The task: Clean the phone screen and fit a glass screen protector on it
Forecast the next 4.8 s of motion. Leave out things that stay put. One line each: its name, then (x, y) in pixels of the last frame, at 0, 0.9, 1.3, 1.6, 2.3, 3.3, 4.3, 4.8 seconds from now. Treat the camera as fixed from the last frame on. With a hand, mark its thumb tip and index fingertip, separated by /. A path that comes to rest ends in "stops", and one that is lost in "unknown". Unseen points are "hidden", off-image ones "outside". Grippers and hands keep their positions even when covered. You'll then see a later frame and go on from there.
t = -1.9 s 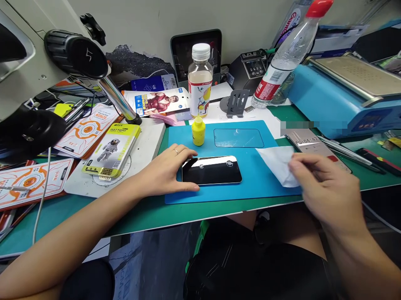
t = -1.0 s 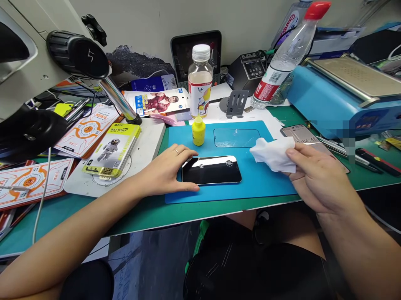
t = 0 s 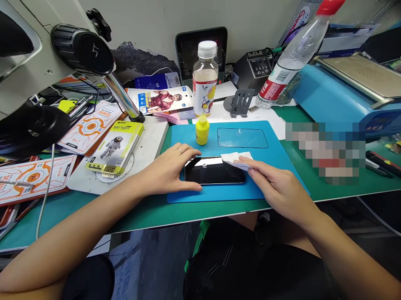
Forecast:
white cleaning wipe: (237, 160) (235, 171) (236, 169) (233, 173) (237, 165) (236, 163) (235, 166) (239, 173)
right hand: (249, 169)/(235, 159) (226, 205)/(227, 172) (224, 205)/(228, 170) (218, 209)/(223, 171) (226, 199)/(226, 169) (230, 193)/(231, 167) (228, 197)/(228, 168) (232, 194)/(227, 172)

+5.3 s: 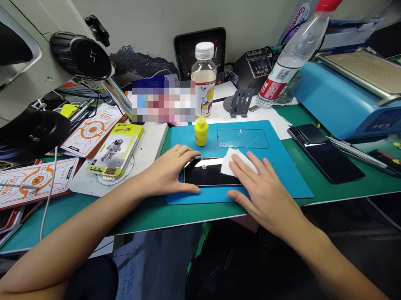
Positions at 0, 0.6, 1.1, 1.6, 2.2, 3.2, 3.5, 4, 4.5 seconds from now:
white cleaning wipe: (238, 164) (234, 174) (235, 172) (231, 165) (232, 169) (225, 166) (210, 163) (227, 166) (230, 173)
left hand: (202, 191)/(204, 158) (202, 192)/(203, 158) (202, 192)/(204, 158) (202, 192)/(203, 157) (202, 191)/(204, 158) (202, 191)/(203, 157) (201, 190)/(204, 154) (202, 191)/(204, 153) (192, 164)/(201, 148)
right hand: (231, 194)/(229, 169) (227, 212)/(223, 175) (219, 210)/(224, 172) (214, 202)/(224, 165) (217, 199)/(220, 168) (231, 172)/(220, 166) (215, 168)/(207, 166) (228, 178)/(218, 164) (215, 194)/(222, 168)

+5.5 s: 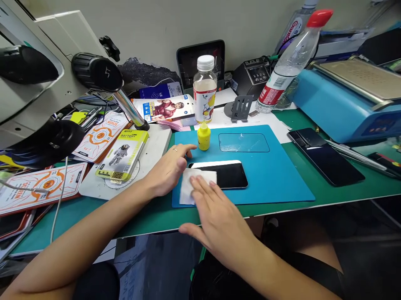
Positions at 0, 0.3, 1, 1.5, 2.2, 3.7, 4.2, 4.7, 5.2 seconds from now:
white cleaning wipe: (197, 186) (226, 173) (237, 172) (214, 182) (213, 180) (231, 170) (203, 171) (212, 162) (235, 170)
left hand: (183, 158)/(198, 149) (185, 159)/(199, 149) (186, 158)/(199, 149) (185, 158)/(199, 150) (185, 158)/(199, 150) (205, 192)/(207, 157) (206, 202)/(207, 158) (191, 186)/(207, 153) (191, 181)/(209, 156)
right hand: (179, 225)/(189, 184) (206, 205)/(217, 171) (215, 209)/(229, 172) (192, 225)/(204, 181) (194, 221)/(205, 179) (217, 207)/(224, 169) (178, 220)/(184, 173) (182, 199)/(201, 161) (215, 210)/(222, 173)

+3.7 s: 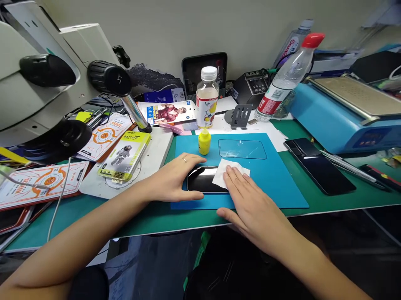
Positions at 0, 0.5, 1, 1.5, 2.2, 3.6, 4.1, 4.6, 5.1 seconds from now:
white cleaning wipe: (230, 174) (203, 174) (212, 166) (234, 175) (213, 190) (200, 169) (218, 171) (219, 182) (191, 181)
left hand: (205, 195)/(208, 161) (205, 205)/(208, 162) (192, 188)/(208, 157) (193, 183)/(210, 160) (198, 185)/(211, 167) (188, 153)/(182, 168) (185, 148)/(181, 163) (187, 152)/(182, 165) (187, 153)/(183, 166)
right hand: (216, 210)/(223, 173) (177, 221)/(184, 175) (182, 201)/(202, 164) (213, 213)/(221, 177) (190, 231)/(202, 185) (168, 205)/(188, 170) (192, 200)/(209, 168) (199, 224)/(210, 184) (176, 222)/(186, 176)

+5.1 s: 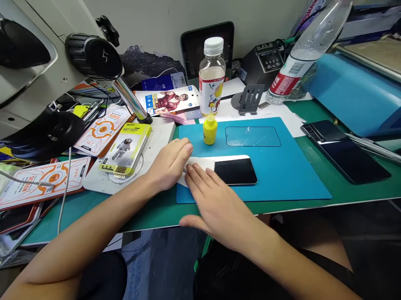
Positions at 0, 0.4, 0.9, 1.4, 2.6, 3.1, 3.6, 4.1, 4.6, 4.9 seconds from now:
white cleaning wipe: (196, 173) (226, 172) (240, 171) (199, 179) (203, 179) (204, 166) (208, 159) (246, 175) (218, 161) (205, 176)
right hand: (182, 217)/(191, 169) (211, 211)/(215, 174) (214, 218)/(224, 174) (189, 216)/(202, 170) (186, 220)/(195, 176) (175, 209)/(190, 166) (180, 194)/(197, 156) (229, 215)/(235, 176) (191, 194)/(209, 157) (185, 221)/(196, 174)

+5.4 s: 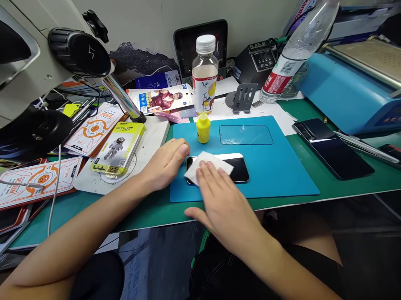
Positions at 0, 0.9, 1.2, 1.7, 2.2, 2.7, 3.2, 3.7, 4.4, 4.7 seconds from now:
white cleaning wipe: (208, 169) (194, 173) (239, 165) (194, 164) (234, 168) (206, 159) (227, 168) (196, 158) (240, 178) (244, 178)
left hand: (187, 144)/(187, 159) (186, 143)/(186, 158) (188, 144)/(187, 159) (185, 143)/(186, 158) (188, 144)/(189, 158) (184, 143)/(190, 153) (181, 141)/(189, 155) (182, 143)/(189, 154) (188, 147)/(193, 154) (207, 187)/(204, 159)
right hand: (186, 210)/(198, 170) (171, 227)/(186, 173) (217, 205)/(229, 162) (164, 219)/(179, 167) (218, 207)/(226, 168) (176, 192)/(197, 155) (216, 201)/(218, 168) (161, 202)/(178, 160) (222, 222)/(229, 180) (227, 223)/(234, 181)

